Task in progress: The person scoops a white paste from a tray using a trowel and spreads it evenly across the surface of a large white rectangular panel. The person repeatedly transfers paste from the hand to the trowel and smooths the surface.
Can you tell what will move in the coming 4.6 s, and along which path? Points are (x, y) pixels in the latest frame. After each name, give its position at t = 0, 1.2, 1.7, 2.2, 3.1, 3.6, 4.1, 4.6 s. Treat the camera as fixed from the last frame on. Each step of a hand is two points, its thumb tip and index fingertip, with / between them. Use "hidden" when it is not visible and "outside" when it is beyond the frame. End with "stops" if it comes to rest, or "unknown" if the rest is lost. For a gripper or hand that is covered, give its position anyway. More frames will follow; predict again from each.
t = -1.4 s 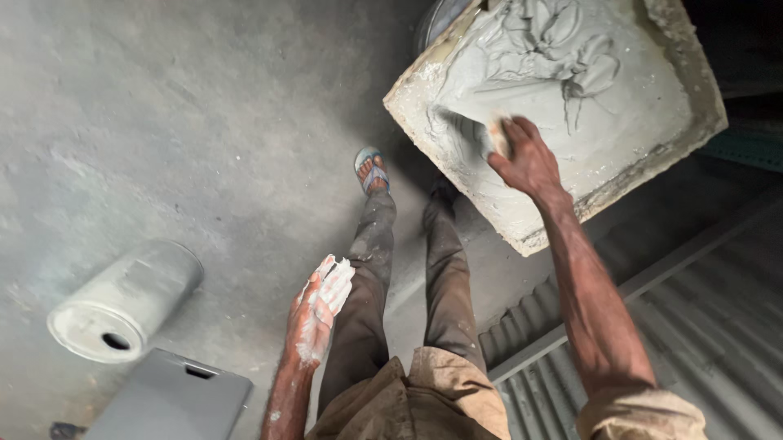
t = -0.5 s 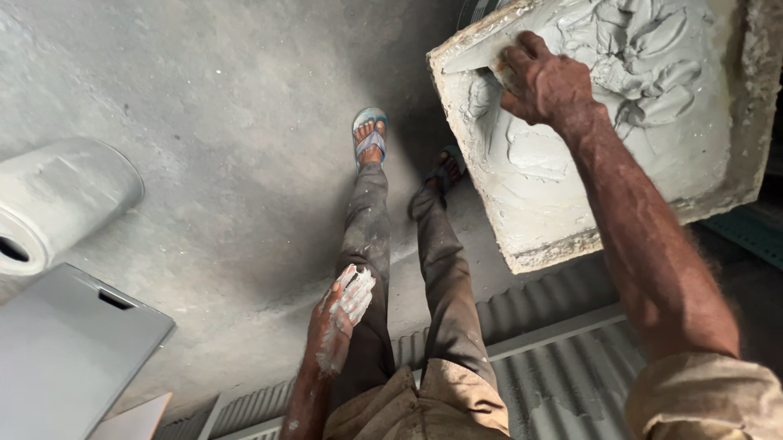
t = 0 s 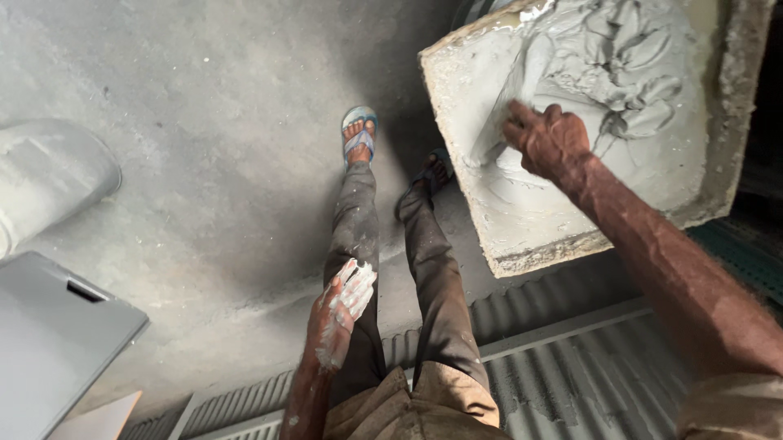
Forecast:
T-shaped putty trowel: (517, 104) (567, 156) (592, 121) (573, 119) (570, 119) (566, 120) (526, 137) (581, 219)
left hand: (334, 280)/(354, 270) (350, 248)/(365, 234) (350, 243)/(369, 231) (363, 248)/(380, 236) (377, 247)/(396, 234) (376, 235)/(395, 225) (395, 226)/(413, 215) (520, 136)/(538, 166)
right hand: (529, 140)/(506, 128) (590, 155)/(555, 139) (552, 159)/(589, 129) (541, 164)/(580, 135) (537, 156)/(576, 133) (527, 159)/(566, 135) (500, 184)/(527, 161) (554, 257)/(596, 210)

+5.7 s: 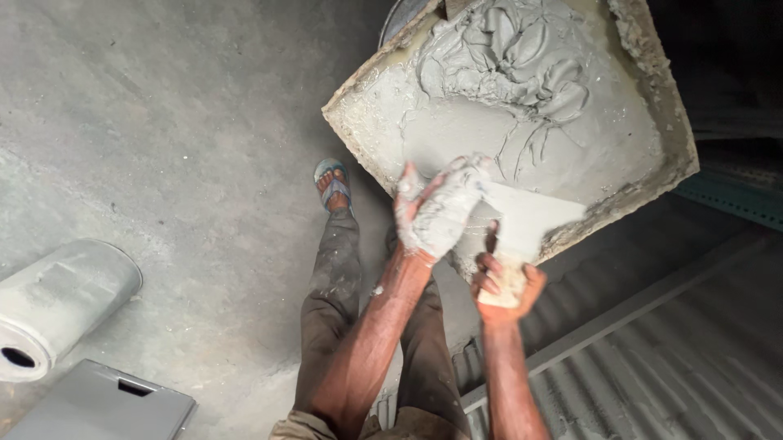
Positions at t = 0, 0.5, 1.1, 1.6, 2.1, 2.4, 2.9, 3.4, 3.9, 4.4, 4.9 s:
T-shaped putty trowel: (519, 232) (469, 137) (530, 216) (630, 279) (536, 285) outside outside hidden hidden hidden hidden
left hand: (405, 165)/(469, 157) (307, 199)/(360, 189) (381, 161)/(409, 162) (439, 156)/(512, 159) (288, 177)/(441, 84) (277, 279)/(446, 184) unknown
right hand: (533, 269)/(513, 224) (462, 181)/(485, 135) (525, 250)/(532, 206) (619, 350)/(598, 271) (533, 352)/(541, 276) outside/(718, 333) outside unknown

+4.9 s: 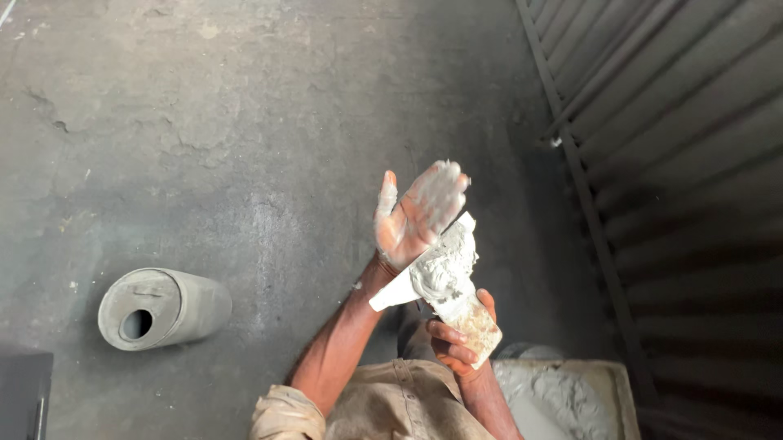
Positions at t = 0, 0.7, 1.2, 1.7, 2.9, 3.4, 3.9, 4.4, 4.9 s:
T-shaped putty trowel: (449, 291) (461, 49) outside outside outside outside outside outside outside
left hand: (387, 171)/(442, 163) (381, 43)/(417, 63) outside outside outside outside outside outside outside
right hand: (485, 290)/(437, 276) (495, 53)/(454, 50) outside outside outside outside outside outside outside

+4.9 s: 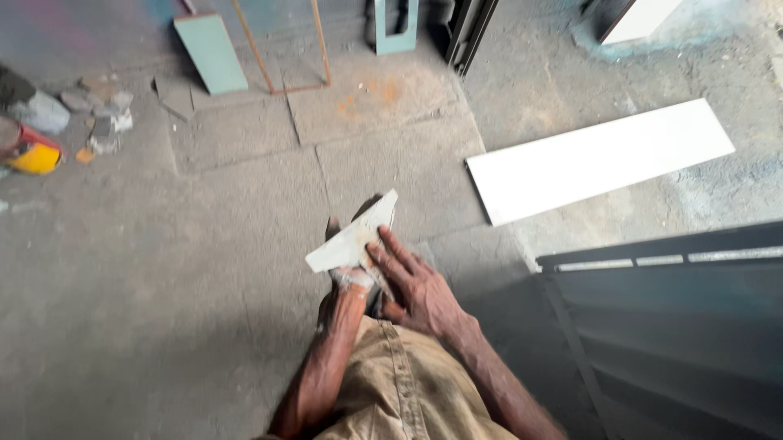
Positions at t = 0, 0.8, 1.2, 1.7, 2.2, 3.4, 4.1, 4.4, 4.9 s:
T-shaped putty trowel: (366, 248) (402, 21) outside outside outside outside outside outside outside
left hand: (339, 213)/(385, 202) outside outside outside outside outside outside outside outside
right hand: (390, 305)/(373, 243) (412, 199)/(417, 214) (468, 127)/(468, 143) (494, 78)/(491, 94) outside outside outside outside outside

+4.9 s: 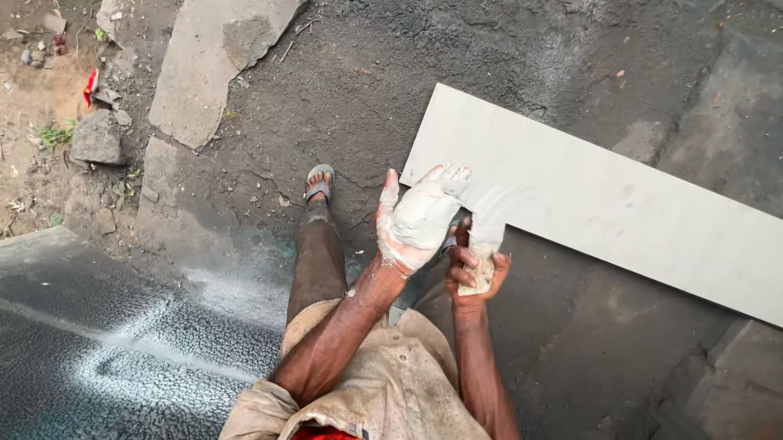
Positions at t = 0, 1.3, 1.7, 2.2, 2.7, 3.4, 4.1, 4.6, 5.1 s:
T-shaped putty trowel: (486, 230) (449, 117) (451, 104) (450, 105) (451, 111) (423, 164) (411, 188) (401, 209) (412, 221)
left hand: (384, 167)/(446, 159) (353, 174)/(371, 181) (355, 168)/(371, 176) (355, 171)/(370, 179) (356, 159)/(371, 166) (343, 163)/(358, 173) (342, 162)/(358, 168) (371, 176)/(382, 184) (390, 172)/(408, 189)
right hand: (507, 257)/(478, 213) (444, 138)/(455, 118) (446, 120)/(457, 102) (442, 115)/(455, 98) (437, 124)/(453, 110) (406, 177)/(422, 163) (394, 201)/(409, 187) (403, 218)/(403, 211) (426, 232)/(404, 224)

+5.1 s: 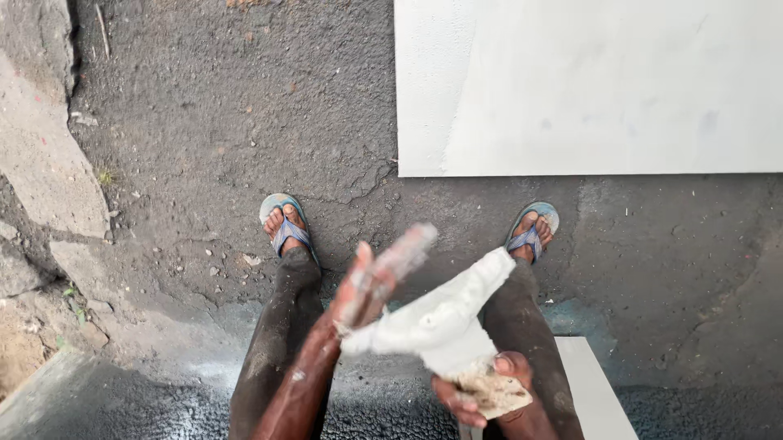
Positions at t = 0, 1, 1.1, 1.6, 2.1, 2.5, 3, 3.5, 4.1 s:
T-shaped putty trowel: (453, 336) (395, 295) (410, 311) outside outside outside (498, 102) (452, 179) (429, 269)
left hand: (357, 257)/(416, 243) (330, 204)/(401, 200) (308, 206)/(383, 190) (318, 203)/(353, 195) (310, 200)/(346, 190) (312, 199)/(347, 192) (312, 208)/(348, 201) (292, 227)/(335, 216) (353, 244)/(379, 231)
right hand: (496, 360)/(438, 353) (422, 350)/(408, 300) (434, 342)/(419, 286) (492, 59)/(516, 1) (491, 34)/outside (484, 28)/outside (476, 144)/(499, 104) (421, 199)/(452, 180) (440, 293)/(435, 260)

